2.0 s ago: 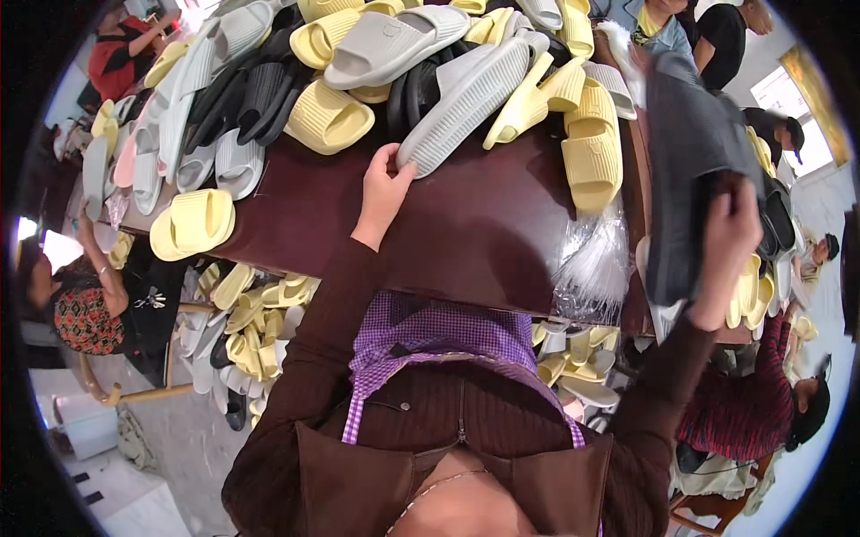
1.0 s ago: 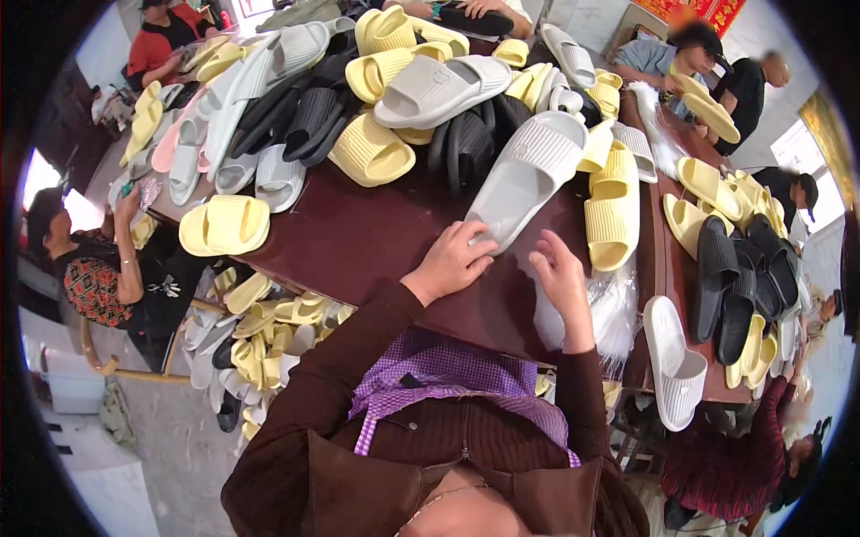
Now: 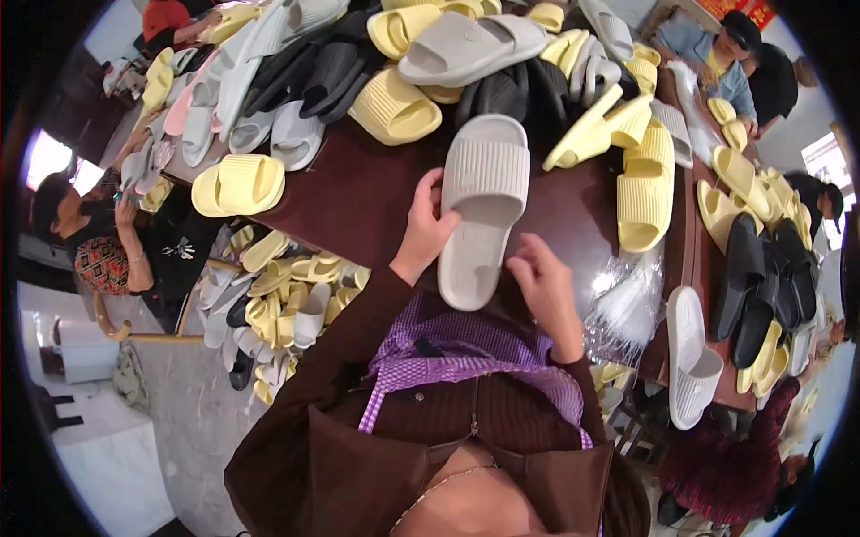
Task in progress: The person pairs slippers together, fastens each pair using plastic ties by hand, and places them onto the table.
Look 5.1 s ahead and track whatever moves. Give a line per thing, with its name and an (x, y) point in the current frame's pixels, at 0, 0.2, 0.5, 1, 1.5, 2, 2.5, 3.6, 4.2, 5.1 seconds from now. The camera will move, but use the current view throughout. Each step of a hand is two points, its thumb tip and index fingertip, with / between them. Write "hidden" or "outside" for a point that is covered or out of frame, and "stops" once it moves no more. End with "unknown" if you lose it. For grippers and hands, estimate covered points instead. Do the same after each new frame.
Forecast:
light gray slipper: (481, 208) (475, 208) (474, 215) (452, 218) (466, 224) (472, 231) (474, 235) (477, 236) (493, 230) (493, 230)
light gray slipper: (691, 357) (691, 357) (691, 357) (689, 338) (732, 333) (636, 288) (579, 283) (547, 255) (554, 261) (554, 261)
left hand: (454, 211)/(444, 174) (446, 209)/(438, 169) (448, 212)/(445, 172) (461, 218)/(499, 237) (469, 221)/(512, 246) (476, 233)/(515, 255) (473, 231)/(516, 268) (455, 217)/(450, 195) (484, 222)/(487, 193) (621, 339)/(637, 336)
right hand: (517, 263)/(520, 243) (612, 287)/(622, 274) (703, 382)/(720, 385) (685, 369)/(710, 358) (716, 378)/(723, 374) (601, 315)/(630, 297) (543, 312)/(567, 297) (589, 275)/(583, 274) (655, 323)/(656, 314) (626, 370)/(630, 370)

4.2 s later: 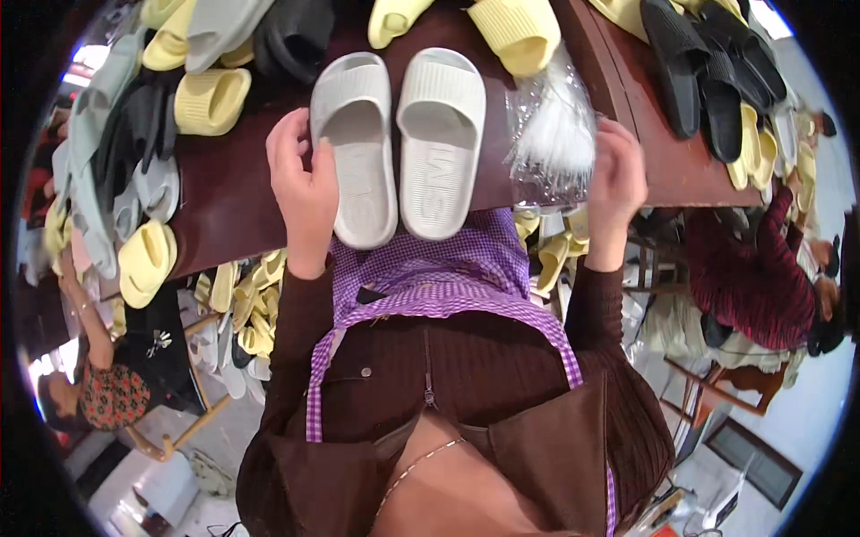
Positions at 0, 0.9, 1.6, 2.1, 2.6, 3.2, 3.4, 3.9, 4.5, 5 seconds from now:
thin white plastic tie: hidden (583, 206) (610, 236) (615, 227) (621, 214) (452, 186) (422, 185) (445, 147) (455, 55) (443, 43)
left hand: (330, 142)/(317, 113) (571, 180)/(589, 170) (571, 168)/(587, 157) (573, 165)/(589, 149) (579, 222)/(599, 201) (375, 221)/(370, 209) (360, 239)/(357, 233) (361, 229)/(355, 236) (425, 157)/(420, 153) (444, 151)/(436, 149)
right hand: (600, 148)/(595, 136) (598, 212)/(603, 210) (617, 250)/(612, 255) (739, 415)/(730, 410) (658, 240)/(655, 249) (557, 167)/(560, 179) (486, 154)/(485, 148) (487, 133)/(483, 123) (471, 54)/(473, 52) (445, 53)/(446, 50)

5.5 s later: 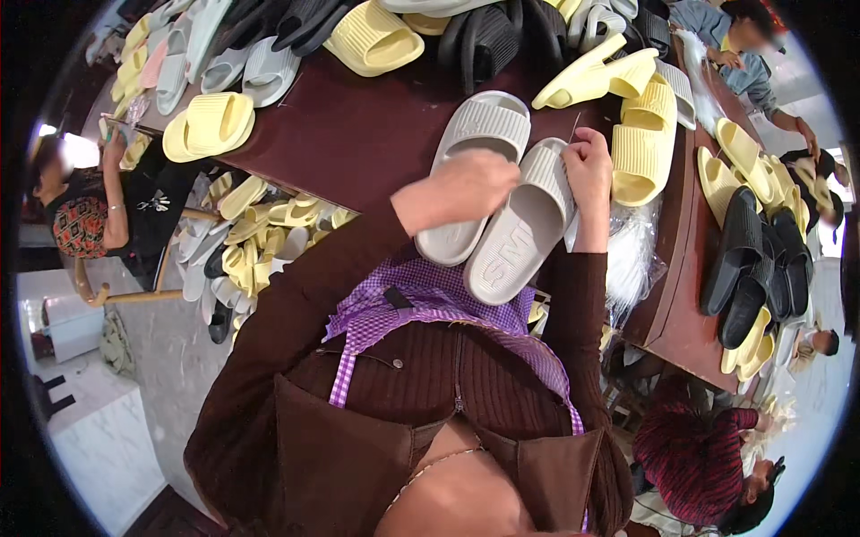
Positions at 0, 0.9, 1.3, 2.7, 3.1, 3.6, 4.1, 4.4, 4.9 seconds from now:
light gray slipper: (473, 168) (471, 171) (472, 176) (465, 199) (465, 198) (463, 201) (465, 185) (464, 190) (600, 213)
light gray slipper: (524, 222) (532, 209) (532, 209) (526, 218) (524, 218) (521, 219) (534, 212) (528, 213) (689, 187)
thin white plastic tie: (570, 137) (507, 97) (530, 100) (535, 118) (533, 118) (532, 121) (531, 129) (530, 134) hidden
left hand: (509, 190)/(509, 185) (495, 169)/(500, 165) (499, 162)/(506, 154) (524, 109)/(528, 112) (526, 114)/(529, 114) (527, 121)/(531, 120) (444, 88)/(449, 86) (450, 103)/(455, 101) (444, 100)/(451, 97)
right hand: (569, 147)/(573, 139) (511, 110)/(507, 106) (529, 114)/(528, 111) (543, 129)/(543, 129) (544, 127)/(544, 124) (540, 125)/(541, 120) (505, 220)/(513, 206) (483, 196)/(507, 202) (664, 239)/(676, 218)

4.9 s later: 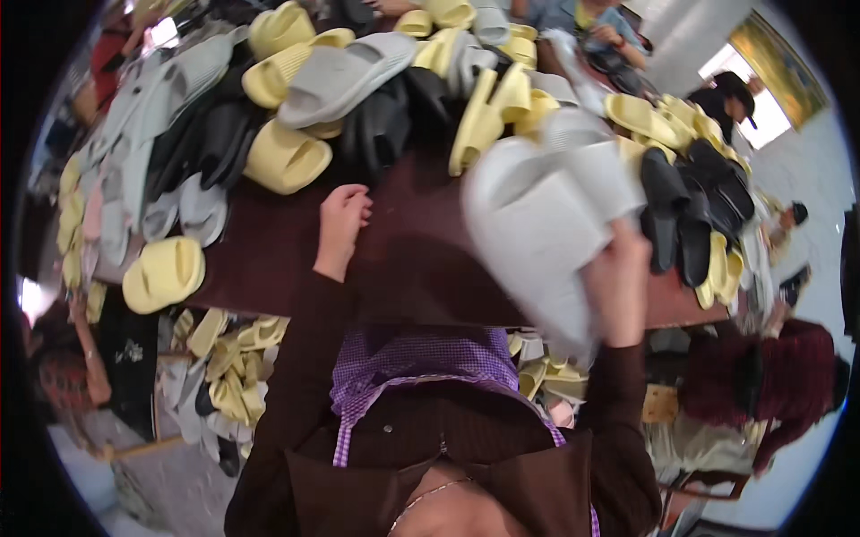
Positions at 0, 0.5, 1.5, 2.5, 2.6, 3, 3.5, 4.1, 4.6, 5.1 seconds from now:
light gray slipper: (527, 242) (695, 165) (678, 178) stops
light gray slipper: (595, 181) (722, 182) (708, 187) stops
yellow slipper: (548, 179) (548, 179) (630, 209) (498, 250) (495, 251) (493, 250) (496, 268) (422, 240) (411, 239) (426, 232)
yellow slipper: (540, 110) (540, 110) (562, 158) (415, 252) (413, 254) (418, 241) (401, 275) (328, 288) (375, 286) (429, 293)
thin white plastic tie: hidden hidden (386, 211) (268, 257) hidden hidden hidden hidden hidden hidden
left hand: (363, 194)/(368, 188) (367, 194)/(371, 190) (376, 190)/(379, 184) (209, 276)/(219, 278) (182, 303)/(192, 304) (202, 384)/(198, 383) (344, 272)/(353, 249) (321, 351)/(327, 334) (335, 266)/(339, 245) (413, 264)/(416, 246)
right hand: (590, 237)/(594, 213) (668, 165)/(671, 151) (668, 199)/(664, 181) (540, 217)/(531, 204) (539, 222)/(531, 209) (537, 227)/(532, 214) (534, 236)/(526, 219) (488, 233)/(483, 217) (516, 266)/(514, 247) (628, 307)/(633, 299)

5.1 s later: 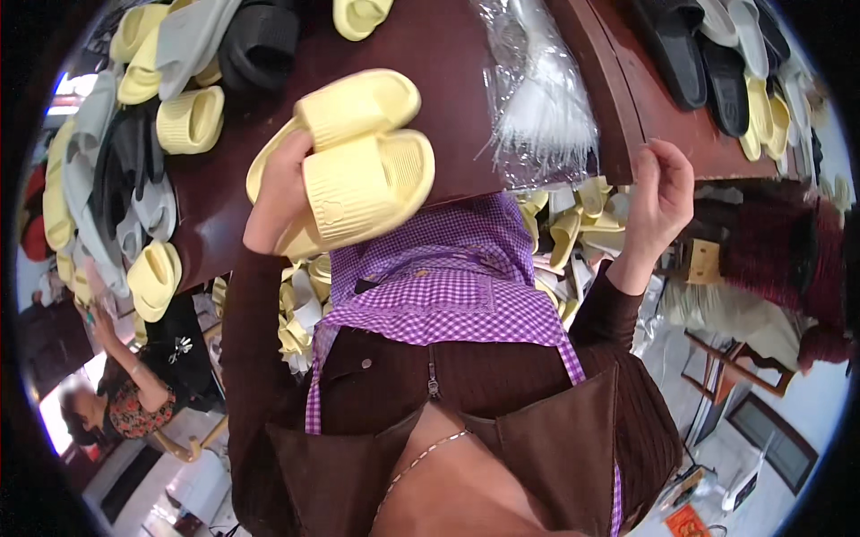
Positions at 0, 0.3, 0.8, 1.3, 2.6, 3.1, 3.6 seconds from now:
yellow slipper: (336, 121) (297, 121) (315, 128) (315, 141) stops
yellow slipper: (352, 192) (359, 148) (388, 140) stops
thin white plastic tie: hidden hidden hidden hidden (518, 151) (512, 161) (433, 160)
left hand: (337, 162)/(335, 139) (313, 140)/(303, 127) (349, 133)/(333, 127) (344, 150)/(324, 123) (498, 168)/(506, 142) (488, 164)/(494, 158) (389, 190)/(397, 186)
right hand: (645, 152)/(650, 140) (612, 178)/(616, 170) (564, 137)/(567, 129) (557, 123)/(562, 124) (540, 144)/(542, 143) (535, 159)/(527, 154) (494, 148)/(477, 133)

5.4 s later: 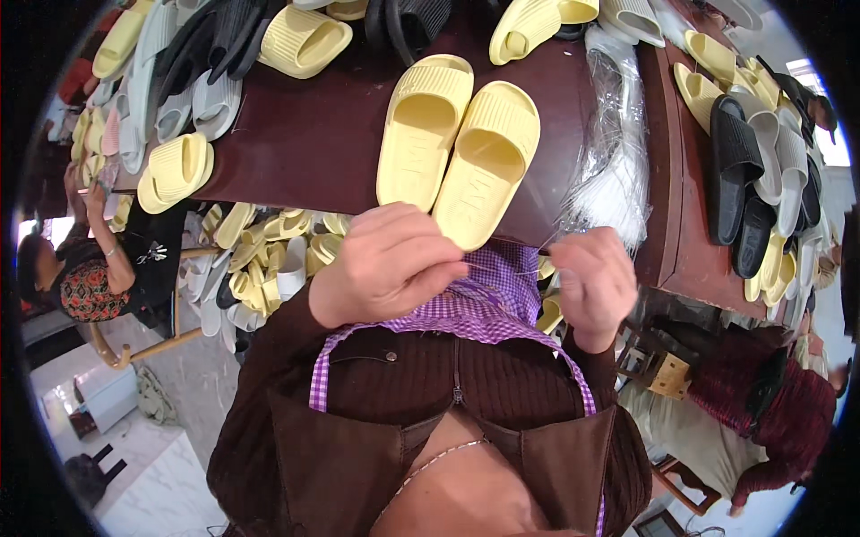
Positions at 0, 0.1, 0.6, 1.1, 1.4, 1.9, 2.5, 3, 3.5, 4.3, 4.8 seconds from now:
yellow slipper: (422, 134) (422, 134) (422, 134) (422, 134) (422, 134) (422, 134) (420, 134) (417, 134) (419, 155) (424, 162) (428, 157)
yellow slipper: (486, 165) (486, 165) (486, 165) (486, 165) (486, 165) (484, 164) (479, 167) (479, 167) (474, 180) (479, 177) (481, 175)
thin white plastic tie: (504, 268) (488, 265) (470, 182) (525, 82) (527, 78) (517, 75) (450, 60) (476, 64) (494, 68) (494, 73) (507, 74)
left hand: (458, 263)/(450, 253) (435, 259)/(429, 252) (441, 200)/(433, 202) (472, 182)/(458, 187) (478, 182)/(466, 182) (479, 178)/(474, 176) (448, 130)/(444, 126) (442, 121)/(446, 111) (491, 63)/(495, 64) (495, 66)/(501, 67) (494, 68)/(499, 71)
right hand: (572, 247)/(573, 242) (536, 245)/(536, 242) (509, 184)/(502, 173) (551, 113)/(556, 111) (522, 88)/(531, 93) (529, 85)/(531, 83) (465, 66)/(462, 61) (495, 75)/(491, 69) (495, 96)/(485, 88) (498, 103)/(492, 92) (514, 91)/(511, 90)

